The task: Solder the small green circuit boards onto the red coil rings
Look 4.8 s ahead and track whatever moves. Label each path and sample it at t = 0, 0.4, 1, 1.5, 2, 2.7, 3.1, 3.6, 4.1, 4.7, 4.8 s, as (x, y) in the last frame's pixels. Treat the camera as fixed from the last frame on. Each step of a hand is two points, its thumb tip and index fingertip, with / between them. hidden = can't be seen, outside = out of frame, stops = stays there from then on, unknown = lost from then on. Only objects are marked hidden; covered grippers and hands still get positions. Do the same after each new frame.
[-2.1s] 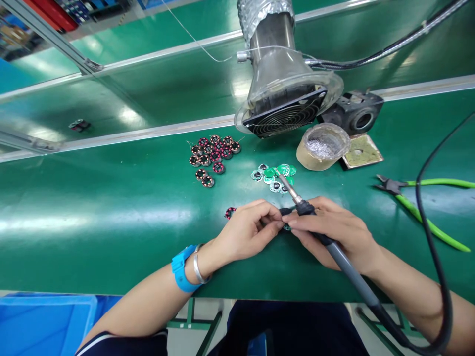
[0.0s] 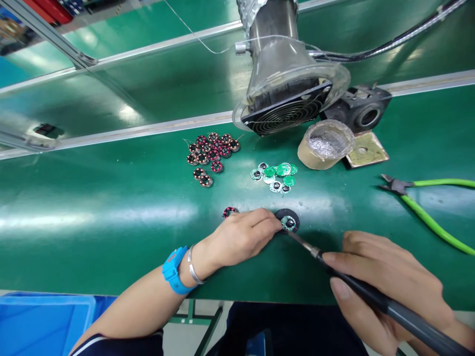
soldering iron: (371, 295) (369, 294) (374, 268) (318, 240) (320, 251) (321, 245) (320, 251) (366, 265) (371, 270) (368, 269) (372, 271)
left hand: (273, 228)/(281, 228) (273, 229)/(281, 227) (274, 228)/(281, 228) (279, 233)/(280, 232) (283, 235)/(279, 233) (285, 230)/(280, 231) (285, 229)/(279, 231) (283, 230)/(277, 232) stops
right hand: (341, 273)/(326, 264) (339, 274)/(323, 263) (343, 255)/(341, 235) (295, 223)/(284, 215) (299, 232)/(285, 226) (298, 227)/(285, 220) (298, 232)/(284, 223) (326, 242)/(315, 221) (336, 255)/(327, 246) (336, 256)/(325, 246) (341, 260)/(332, 249)

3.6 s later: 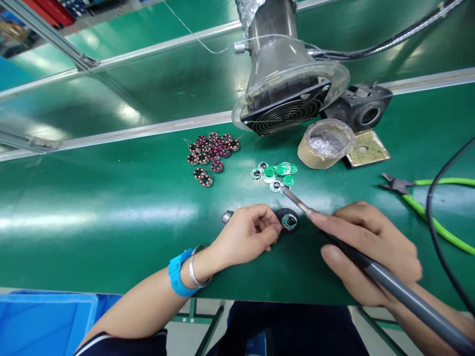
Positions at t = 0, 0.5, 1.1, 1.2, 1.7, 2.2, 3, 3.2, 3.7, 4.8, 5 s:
soldering iron: (365, 264) (370, 269) (367, 268) (371, 270) (386, 261) (333, 229) (325, 250) (331, 250) (381, 273) (375, 269) (374, 253)
left hand: (282, 229)/(277, 231) (282, 229)/(277, 231) (279, 230)/(277, 231) (279, 230)/(277, 232) (278, 234)/(276, 228) (289, 237)/(292, 217) (279, 229)/(278, 232) (276, 232)/(276, 235) stops
right hand: (325, 242)/(313, 219) (335, 254)/(326, 245) (335, 255)/(323, 245) (340, 259)/(330, 248) (352, 249)/(350, 229) (303, 219)/(297, 210) (300, 229)/(284, 225) (306, 229)/(291, 225) (344, 260)/(327, 242) (346, 258)/(327, 244) (337, 235)/(324, 215)

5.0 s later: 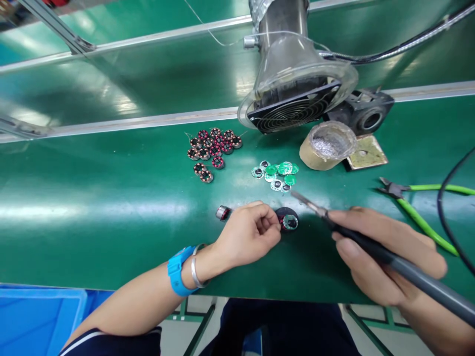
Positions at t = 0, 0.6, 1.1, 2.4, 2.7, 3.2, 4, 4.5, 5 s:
soldering iron: (377, 252) (323, 238) (323, 238) (325, 236) (327, 235) (332, 238) (345, 236) (338, 236) (337, 233)
red coil ring with green circuit board: (289, 222) (291, 223) (290, 222) (288, 225) (291, 225) (294, 267) (290, 263) stops
red coil ring: (223, 213) (223, 213) (223, 213) (223, 213) (223, 213) (223, 213) (277, 218) (290, 219) (292, 219)
left hand: (274, 231)/(275, 233) (283, 220)/(278, 223) (278, 218)/(277, 222) (284, 229)/(285, 220) (285, 229)/(288, 231) (290, 275)/(286, 269) (286, 234)/(285, 213) (300, 239)/(290, 211) (270, 231)/(277, 235)
right hand: (339, 235)/(330, 214) (300, 229)/(291, 215) (298, 229)/(290, 214) (294, 229)/(288, 217) (295, 231)/(292, 216) (304, 228)/(296, 214) (316, 220)/(310, 207) (315, 220)/(306, 209) (312, 220)/(304, 207)

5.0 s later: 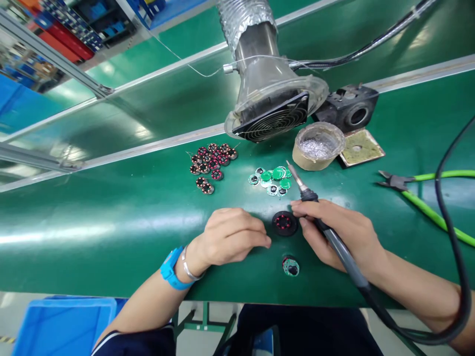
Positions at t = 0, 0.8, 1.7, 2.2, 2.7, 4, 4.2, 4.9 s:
soldering iron: (328, 232) (326, 229) (326, 249) (318, 235) (311, 236) (360, 275) (355, 275) (362, 275)
small green circuit board: (273, 190) (273, 189) (285, 223) stops
left hand: (263, 235)/(271, 239) (271, 196)/(274, 186) (273, 222)/(279, 191) (285, 234)/(281, 220) (277, 227)/(278, 228) (271, 227)/(275, 227) stops
right hand: (306, 222)/(293, 210) (293, 226)/(292, 207) (297, 232)/(289, 229) (291, 228)/(281, 219) (291, 229)/(277, 219) (331, 260)/(313, 250) (323, 257)/(306, 251) (335, 260)/(316, 252)

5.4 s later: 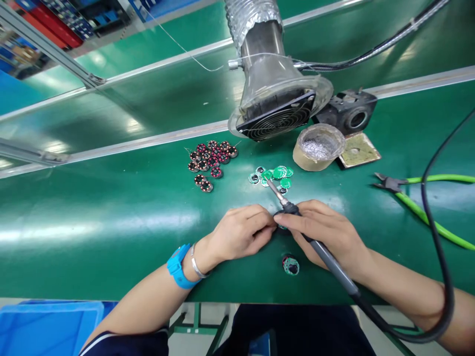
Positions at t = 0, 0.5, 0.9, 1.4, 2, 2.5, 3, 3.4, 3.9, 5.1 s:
soldering iron: (314, 243) (315, 245) (314, 248) (349, 252) (353, 263) (360, 261) (321, 236) (318, 234) (320, 237) (319, 247)
left hand: (272, 228)/(274, 228) (276, 227)/(274, 230) (276, 227)/(272, 228) (273, 228)/(273, 229) (272, 228)/(272, 229) (272, 228)/(272, 230) (276, 235)/(274, 224) (285, 231)/(285, 217) (276, 226)/(275, 225) (279, 226)/(274, 229)
right hand: (294, 226)/(277, 219) (296, 228)/(278, 219) (297, 230)/(276, 224) (316, 235)/(301, 218) (327, 250)/(310, 243) (333, 252)/(318, 241) (297, 221)/(284, 214) (292, 222)/(281, 213) (292, 224)/(282, 214) (294, 231)/(280, 224)

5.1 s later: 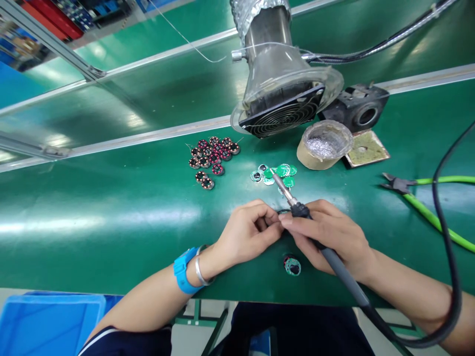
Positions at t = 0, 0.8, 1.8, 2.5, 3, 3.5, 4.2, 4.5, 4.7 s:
soldering iron: (324, 249) (354, 251) (357, 272) (374, 268) (331, 238) (333, 228) (328, 231) (319, 232) (318, 232)
small green circuit board: hidden (286, 218) (285, 217) (285, 218) (285, 218) (296, 219) (291, 219) (286, 218) (286, 216)
left hand: (282, 226)/(277, 229) (271, 230)/(273, 231) (273, 228)/(274, 229) (273, 228)/(274, 229) (272, 227)/(276, 228) (283, 227)/(286, 219) (282, 228)/(285, 217) (277, 220)/(283, 210) (279, 226)/(287, 224)
right hand: (297, 231)/(283, 225) (316, 232)/(302, 214) (330, 260)/(314, 250) (338, 244)/(326, 234) (302, 222)/(295, 215) (302, 226)/(299, 213) (296, 228)/(293, 214) (291, 228)/(285, 214) (291, 223)/(284, 212)

